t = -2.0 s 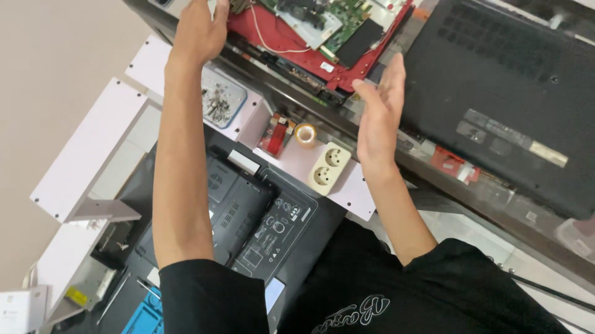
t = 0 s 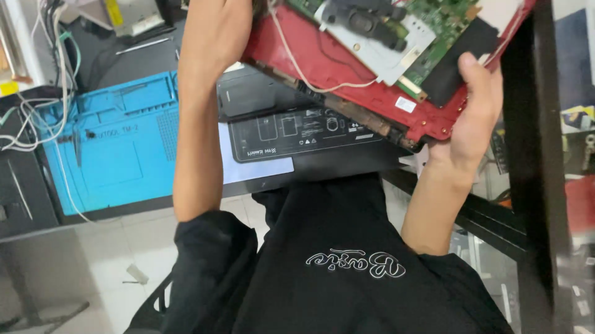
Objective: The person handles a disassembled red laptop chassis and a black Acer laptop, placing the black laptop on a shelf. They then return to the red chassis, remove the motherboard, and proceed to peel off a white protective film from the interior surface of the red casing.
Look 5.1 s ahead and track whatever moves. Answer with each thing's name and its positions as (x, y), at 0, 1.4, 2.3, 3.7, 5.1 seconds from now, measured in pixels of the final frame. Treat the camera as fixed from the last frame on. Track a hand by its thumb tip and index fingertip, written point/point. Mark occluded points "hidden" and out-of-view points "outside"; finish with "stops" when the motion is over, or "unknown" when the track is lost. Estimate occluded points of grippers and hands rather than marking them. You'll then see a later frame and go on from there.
red laptop chassis: (377, 56) (268, 148) (271, 152) (117, 158) (127, 165)
green motherboard with speakers: (404, 32) (273, 152) (272, 156) (122, 162) (126, 162)
small metal hinge: hidden (240, 146) (242, 146) (125, 207) (128, 209)
right hand: (475, 58)/(478, 36) (310, 133)/(321, 119) (312, 134)/(321, 121) (80, 121)/(81, 111) (112, 85)/(93, 67)

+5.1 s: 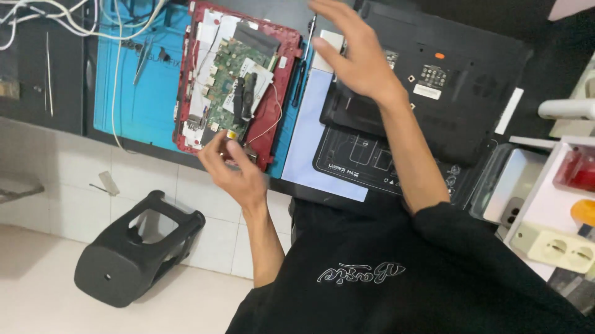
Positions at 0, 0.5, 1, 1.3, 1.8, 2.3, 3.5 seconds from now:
black Acer laptop: (430, 83) (438, 87) (438, 92) (429, 99) (423, 118) (422, 143) (395, 158)
left hand: (228, 144)/(218, 135) (366, 101)/(351, 75) (367, 76)/(343, 70) (358, 76)/(334, 75) (344, 89)/(326, 87) (328, 119)/(324, 92) (264, 150)/(286, 113)
right hand: (318, 43)/(318, 8) (483, 128)/(530, 111) (499, 126)/(544, 108) (507, 137)/(528, 120) (498, 162)/(506, 138) (494, 204)/(522, 172) (481, 209)/(479, 181)

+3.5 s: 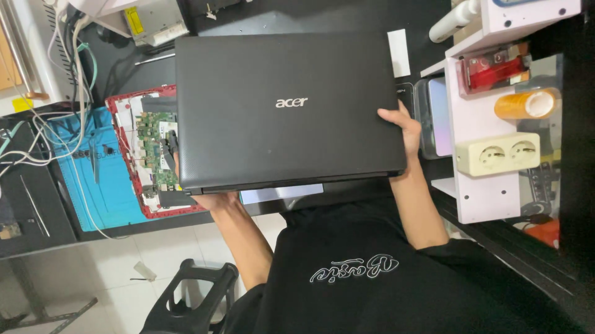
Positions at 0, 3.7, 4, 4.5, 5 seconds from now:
black Acer laptop: (290, 111) outside outside outside hidden
right hand: (389, 113)/(378, 91) outside outside outside (498, 31)/outside

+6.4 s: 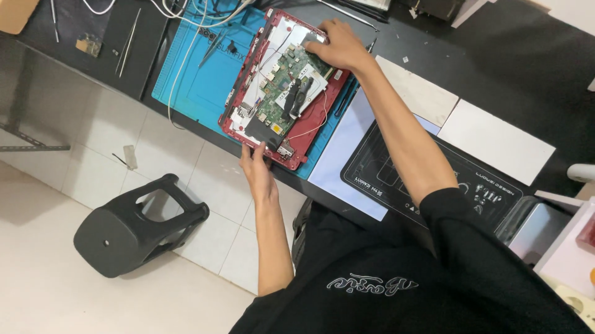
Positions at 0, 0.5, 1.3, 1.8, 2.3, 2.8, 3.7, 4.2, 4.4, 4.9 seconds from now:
red laptop chassis: (286, 90) (291, 90) (308, 93) (400, 104) (500, 118) (501, 120) (496, 122) stops
green motherboard with speakers: (289, 96) (291, 94) (310, 98) (409, 114) (515, 126) (518, 127) (521, 131) (519, 135) (514, 131) (507, 132)
small metal hinge: (244, 110) (247, 106) (265, 99) (370, 84) (500, 74) (509, 75) (504, 80) stops
small metal hinge: (285, 150) (285, 148) (293, 155) (354, 151) hidden hidden hidden hidden hidden hidden
left hand: (261, 143)/(252, 134) (263, 138)/(247, 134) (268, 141)/(252, 126) (334, 123)/(316, 105) (447, 93)/(428, 71) (459, 90)/(439, 68) (453, 116)/(444, 90) (454, 119)/(450, 86) (450, 119)/(444, 89) (440, 99)/(434, 91)
right hand: (308, 46)/(319, 31) (310, 48)/(315, 28) (332, 57)/(351, 31) (447, 108)/(480, 89) (532, 148)/(567, 143) (532, 154)/(558, 149) (517, 169)/(560, 160) (494, 173)/(560, 150) (471, 178)/(544, 141) (481, 177)/(547, 143)

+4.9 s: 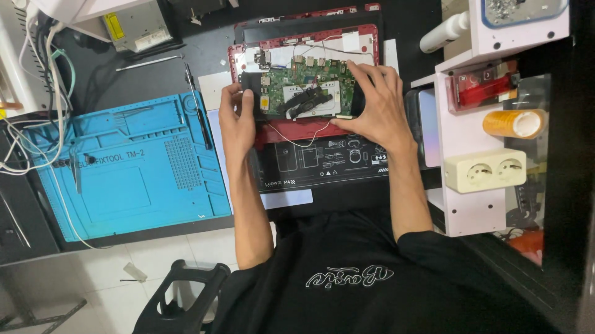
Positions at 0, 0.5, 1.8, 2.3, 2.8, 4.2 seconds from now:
red laptop chassis: (306, 82) (306, 82) (306, 82) (306, 82) (306, 82) (310, 94)
green motherboard with speakers: (302, 90) (301, 85) outside outside outside (284, 3)
left hand: (249, 93)/(243, 87) (240, 89)/(240, 85) outside outside (243, 10)/outside (272, 72)/(254, 57)

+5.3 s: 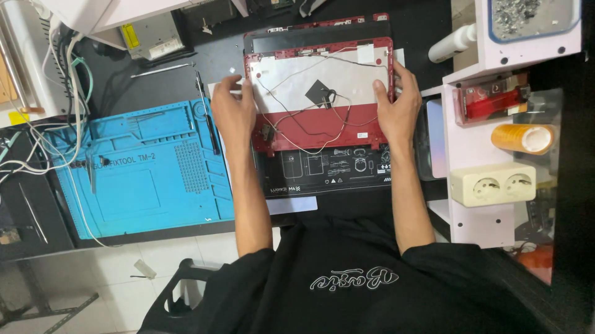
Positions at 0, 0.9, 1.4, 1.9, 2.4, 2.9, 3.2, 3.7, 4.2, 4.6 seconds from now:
red laptop chassis: (319, 93) (320, 96) (323, 97) (321, 99) (319, 99) (322, 95) (318, 88) (319, 82) (311, 87) (241, 128)
small metal hinge: (266, 134) (266, 134) (268, 134) (247, 111) (246, 8) hidden hidden hidden hidden hidden
left hand: (246, 81)/(238, 77) (256, 107)/(248, 107) (251, 117)/(244, 117) (254, 117)/(247, 116) (256, 4)/(256, 5) (251, 101)/(246, 99) (251, 97)/(246, 89) (253, 91)/(241, 88) (229, 110)/(225, 99) (189, 187)/(182, 174)
right hand: (377, 84)/(393, 61) (377, 85)/(391, 76) (384, 85)/(393, 77) (383, 85)/(393, 77) (381, 86)/(392, 77) (386, 85)/(397, 76) (385, 76)/(394, 60) (381, 86)/(394, 58) (373, 85)/(379, 57) (278, 95)/(271, 63)

